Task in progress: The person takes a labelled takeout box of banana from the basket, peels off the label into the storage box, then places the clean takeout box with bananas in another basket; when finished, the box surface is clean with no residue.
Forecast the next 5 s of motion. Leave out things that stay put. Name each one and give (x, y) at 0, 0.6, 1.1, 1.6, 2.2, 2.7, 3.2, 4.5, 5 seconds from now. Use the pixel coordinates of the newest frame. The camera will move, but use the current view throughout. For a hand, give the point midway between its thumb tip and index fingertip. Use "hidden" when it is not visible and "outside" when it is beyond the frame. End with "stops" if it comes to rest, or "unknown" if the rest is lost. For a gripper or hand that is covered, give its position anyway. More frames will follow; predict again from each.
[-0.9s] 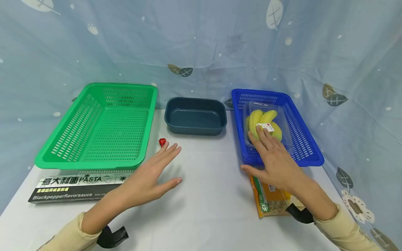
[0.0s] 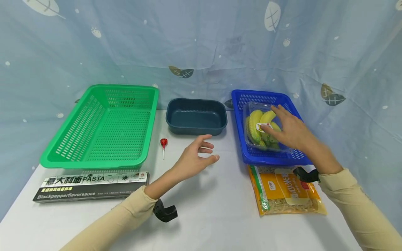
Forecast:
clear plastic box of bananas: (266, 127) (266, 127) (266, 127) (266, 127) (266, 127) (266, 128) (273, 121) (260, 108) (251, 111)
white banana label sticker: (264, 127) (264, 127) (264, 127) (264, 127) (265, 128) (264, 128) (268, 124) (253, 109) (241, 113)
left hand: (214, 147) (233, 145) (238, 145) (243, 146) (245, 148) (245, 148) (244, 149) (233, 121) (220, 119)
right hand: (267, 116) (275, 108) (278, 105) (279, 105) (278, 108) (280, 106) (292, 94) (296, 81) (289, 89)

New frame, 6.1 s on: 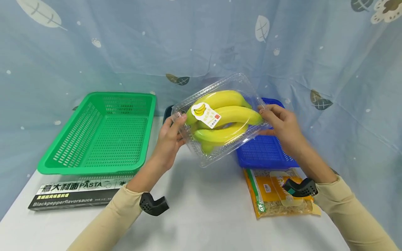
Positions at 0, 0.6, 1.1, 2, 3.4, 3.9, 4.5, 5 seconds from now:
clear plastic box of bananas: (220, 120) (200, 131) (196, 151) (196, 164) (195, 161) stops
white banana label sticker: (206, 114) (187, 121) (184, 141) (187, 153) (185, 150) (184, 151) (185, 151) (189, 152)
left hand: (180, 115) (159, 116) (161, 136) (170, 150) stops
right hand: (258, 111) (237, 137) (230, 159) (228, 167) (183, 144) (177, 144) (185, 144) (189, 147)

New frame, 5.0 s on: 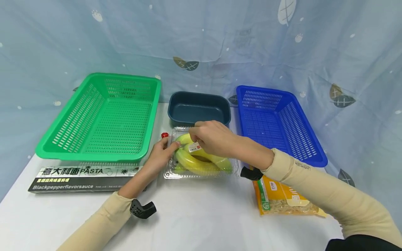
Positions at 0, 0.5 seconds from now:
right hand: (196, 141) (203, 144)

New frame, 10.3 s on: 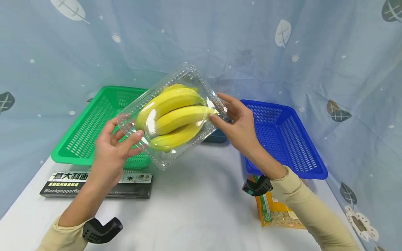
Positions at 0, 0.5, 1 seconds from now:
clear plastic box of bananas: (173, 116) (142, 105) (124, 104)
left hand: (132, 124) (103, 122) (89, 122)
right hand: (212, 105) (180, 85) (158, 79)

